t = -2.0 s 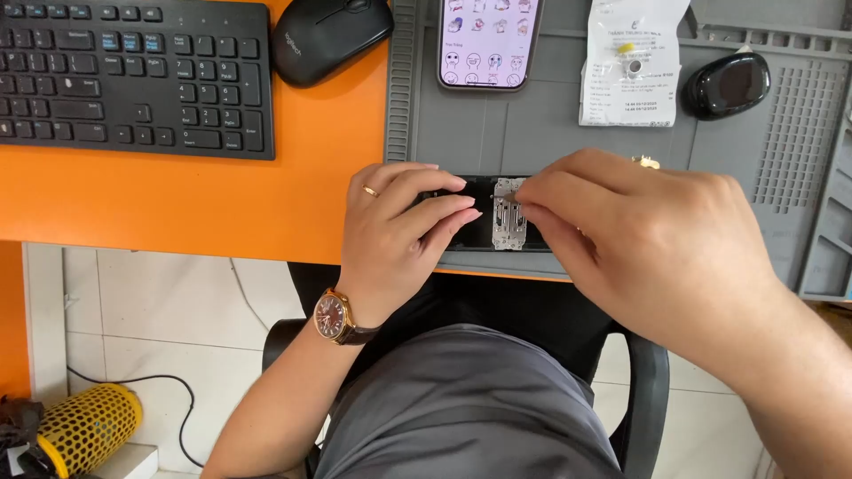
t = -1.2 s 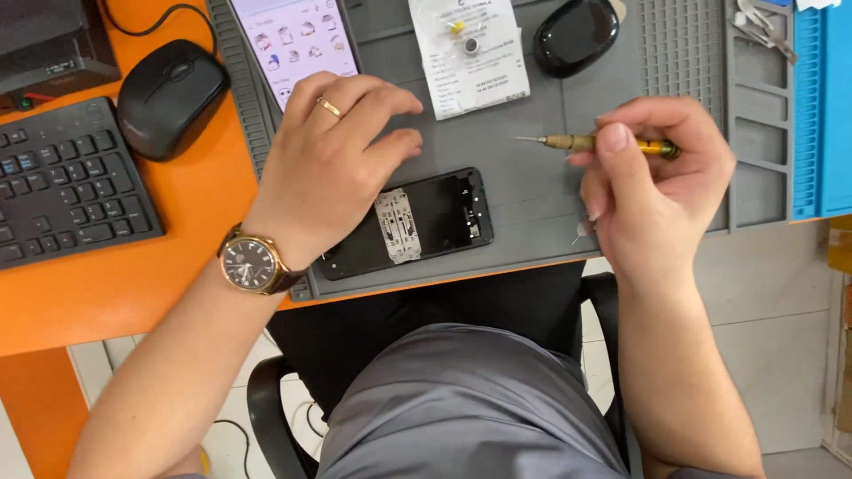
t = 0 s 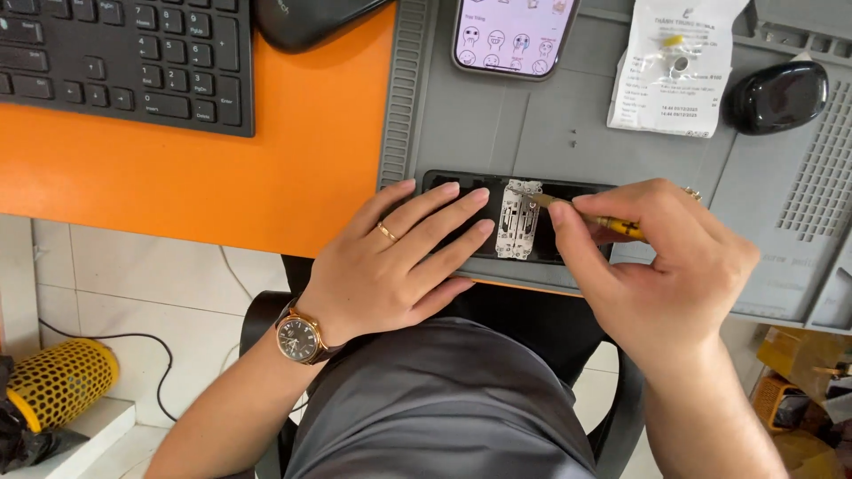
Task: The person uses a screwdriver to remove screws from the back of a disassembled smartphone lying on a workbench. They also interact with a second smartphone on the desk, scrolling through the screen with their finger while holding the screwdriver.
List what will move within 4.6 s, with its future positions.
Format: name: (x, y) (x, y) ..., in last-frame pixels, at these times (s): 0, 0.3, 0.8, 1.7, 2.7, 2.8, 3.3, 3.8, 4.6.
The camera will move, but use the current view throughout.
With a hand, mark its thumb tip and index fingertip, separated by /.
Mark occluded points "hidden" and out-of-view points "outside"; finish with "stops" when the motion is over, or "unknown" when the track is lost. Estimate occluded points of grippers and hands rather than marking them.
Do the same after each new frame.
yellow precision screwdriver: (586, 216) (577, 210) (572, 208) hidden (503, 227) (505, 227) (751, 226) (700, 240) (572, 229)
black disassembled smartphone with silver hinge plate: (519, 220) (520, 219) (519, 222) (502, 236) (510, 235) (510, 237) (522, 232) (522, 232) (511, 232)
left hand: (479, 272)/(489, 223) (479, 275)/(489, 225) (477, 277)/(486, 228) (473, 274)/(483, 225) (486, 213)/(486, 212) (486, 218)/(487, 213) (505, 160)/(484, 168) (515, 145)/(525, 109) (479, 266)/(457, 190)
right hand: (568, 192)/(582, 215) (563, 189)/(574, 216) (551, 189)/(562, 213) (565, 221)/(503, 199) (532, 233)/(527, 233) (537, 231)/(534, 232) (757, 212)/(750, 217) (692, 229)/(700, 229) (548, 212)/(566, 230)

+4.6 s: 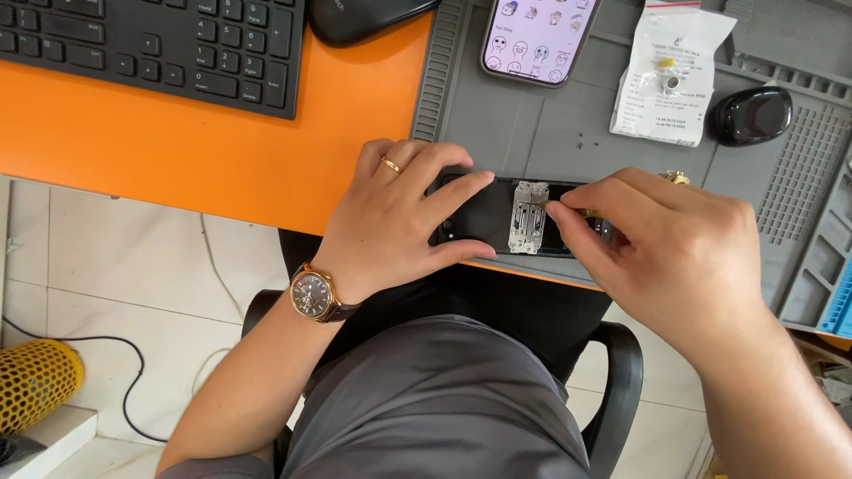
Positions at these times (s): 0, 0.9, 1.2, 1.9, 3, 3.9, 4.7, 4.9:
yellow precision screwdriver: (586, 212) hidden hidden (741, 214) (712, 245) (638, 242) (585, 243) (585, 243)
black disassembled smartphone with silver hinge plate: (527, 218) (513, 217) (507, 216) (541, 215) stops
left hand: (495, 250)/(480, 177) (490, 243)/(476, 177) (490, 245)/(477, 177) (565, 153)/(558, 163) (564, 214)/(569, 112) (501, 237)/(489, 158) (492, 213)/(489, 159) (492, 213)/(489, 159)
right hand: (564, 196)/(580, 213) (616, 210)/(571, 241) (539, 221)/(521, 193) (718, 198)/(733, 204) (705, 231)/(717, 237) (630, 227)/(639, 242) (575, 220)/(587, 251) (575, 221)/(586, 252)

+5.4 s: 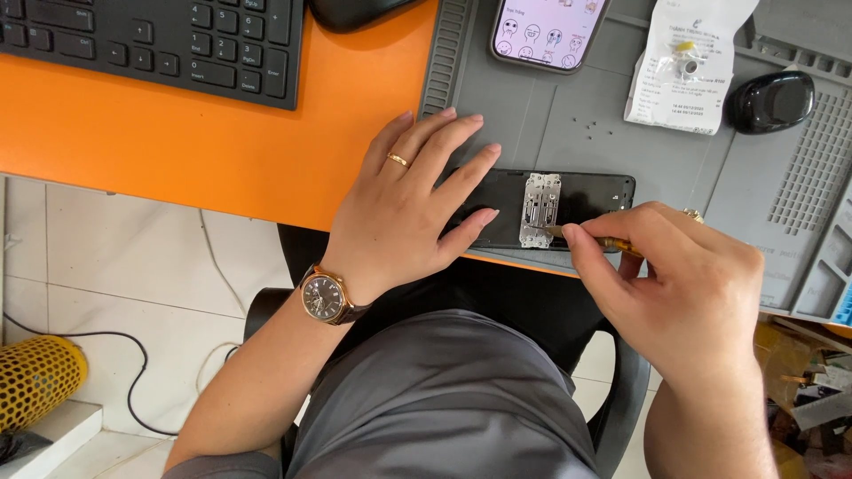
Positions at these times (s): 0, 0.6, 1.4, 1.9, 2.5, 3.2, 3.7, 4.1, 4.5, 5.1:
yellow precision screwdriver: (592, 238) (568, 232) (536, 225) (565, 244) (550, 239) (535, 232) (551, 242) (543, 238) (530, 232) (537, 238)
left hand: (494, 205)/(492, 152) (491, 206)/(488, 152) (493, 231)/(490, 172) (507, 214)/(496, 219) (500, 205)/(494, 206) (508, 231)/(507, 217) (503, 227)/(495, 226) (498, 217)/(489, 220) (498, 213)/(502, 208) (506, 236)/(507, 227)
right hand: (580, 218)/(591, 246) (557, 225)/(567, 255) (578, 237)/(555, 232) (581, 235)/(577, 259) (549, 247)/(537, 231) (553, 251)/(552, 243) (573, 242)/(570, 257) (571, 236)/(573, 258) (551, 244)/(548, 244) (573, 248)/(561, 252)

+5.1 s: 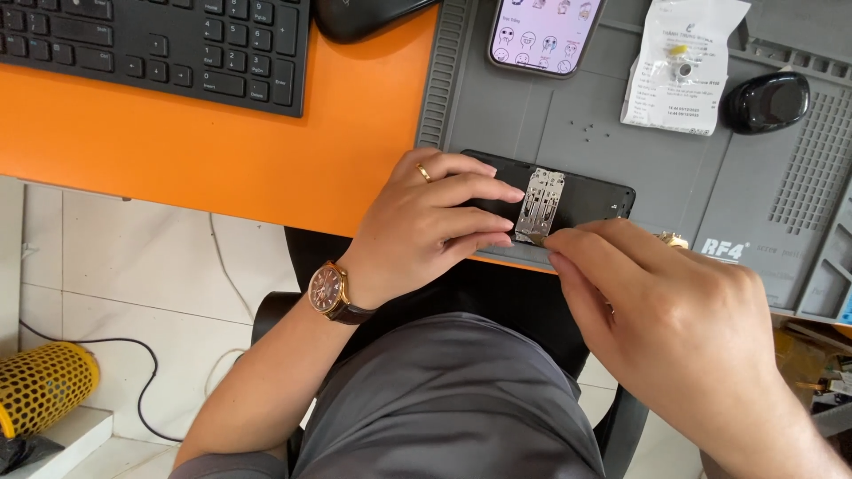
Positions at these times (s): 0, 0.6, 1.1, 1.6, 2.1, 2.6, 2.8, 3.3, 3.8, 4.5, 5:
left hand: (510, 238)/(511, 230) (499, 210)/(495, 217) (502, 219)/(503, 219) (509, 237)/(506, 232) (505, 219)/(498, 218) (508, 226)/(495, 224) (506, 227)/(503, 224) (511, 240)/(503, 228) (511, 235)/(504, 223) (513, 238)/(499, 223) (508, 225)/(490, 223)
right hand: (576, 249)/(564, 252) (575, 241)/(569, 253) (537, 254)/(543, 225) (585, 252)/(557, 259) (589, 239)/(578, 264) (570, 233)/(575, 250) (594, 254)/(534, 215) (570, 240)/(573, 251) (567, 247)/(569, 263) (580, 248)/(582, 267) (579, 246)/(584, 266)

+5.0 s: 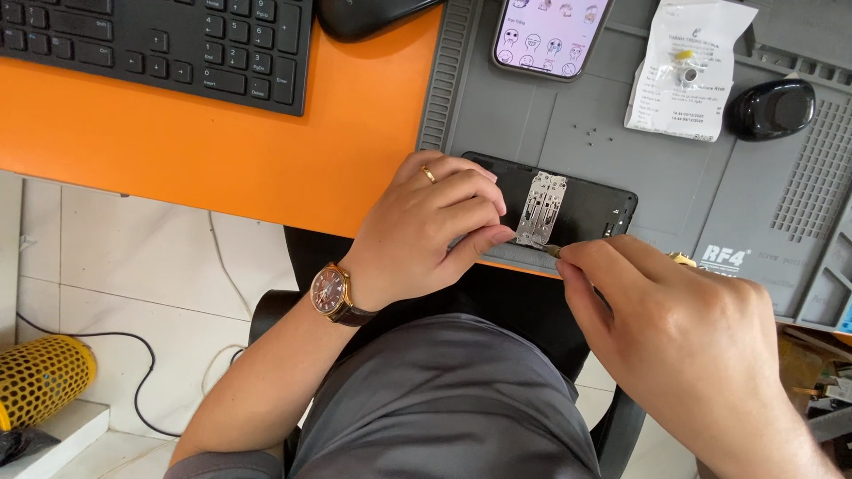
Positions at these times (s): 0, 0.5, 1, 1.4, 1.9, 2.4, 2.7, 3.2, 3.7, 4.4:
yellow precision screwdriver: (554, 250) (554, 250) (549, 248) (544, 246) (541, 247) (612, 252) (752, 224) (781, 215) (775, 216) (759, 213)
left hand: (510, 230)/(491, 227) (512, 229)/(497, 224) (506, 224)/(500, 226) (512, 233)/(504, 223) (512, 237)/(511, 231) (509, 231)/(509, 233) (529, 193)/(518, 193) (592, 133)/(586, 139) (586, 73)/(559, 86) (459, 74)/(486, 23)
right hand: (580, 253)/(585, 272) (580, 250)/(589, 274) (612, 268)/(533, 226) (587, 270)/(562, 247) (582, 261)/(556, 260) (610, 245)/(603, 258) (757, 210)/(759, 214) (794, 204)/(783, 211) (786, 204)/(778, 210) (769, 201)/(763, 211)

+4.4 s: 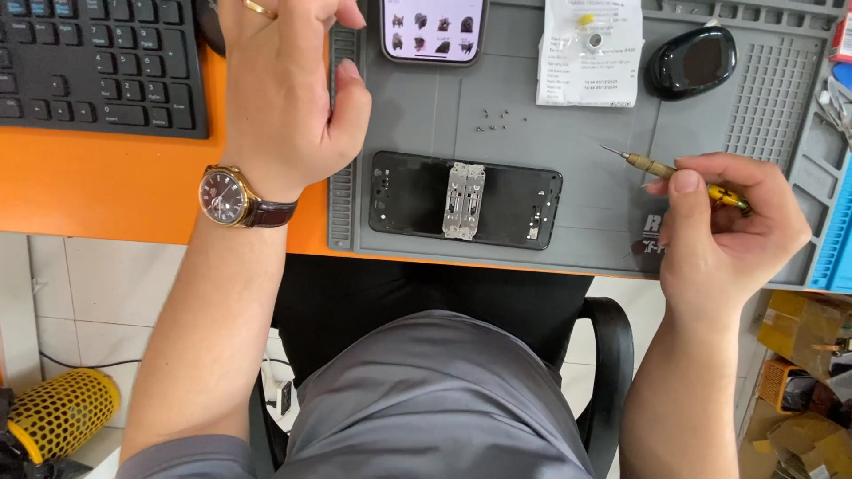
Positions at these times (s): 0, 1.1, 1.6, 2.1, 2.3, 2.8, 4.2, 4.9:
yellow precision screwdriver: (679, 177) (712, 201) (712, 199) (704, 194) (700, 192) (696, 192) (677, 192) (683, 191)
left hand: (336, 77)/(347, 23) (333, 83)/outside (330, 70)/outside (345, 82)/outside (348, 87)/outside (350, 87)/outside (358, 83)/outside (398, 106)/outside
right hand: (685, 164)/(684, 174) (710, 171)/(730, 179) (710, 182)/(706, 182) (700, 174)/(696, 178) (698, 173)/(691, 177) (694, 171)/(686, 175) (674, 177)/(671, 177) (682, 174)/(681, 172)

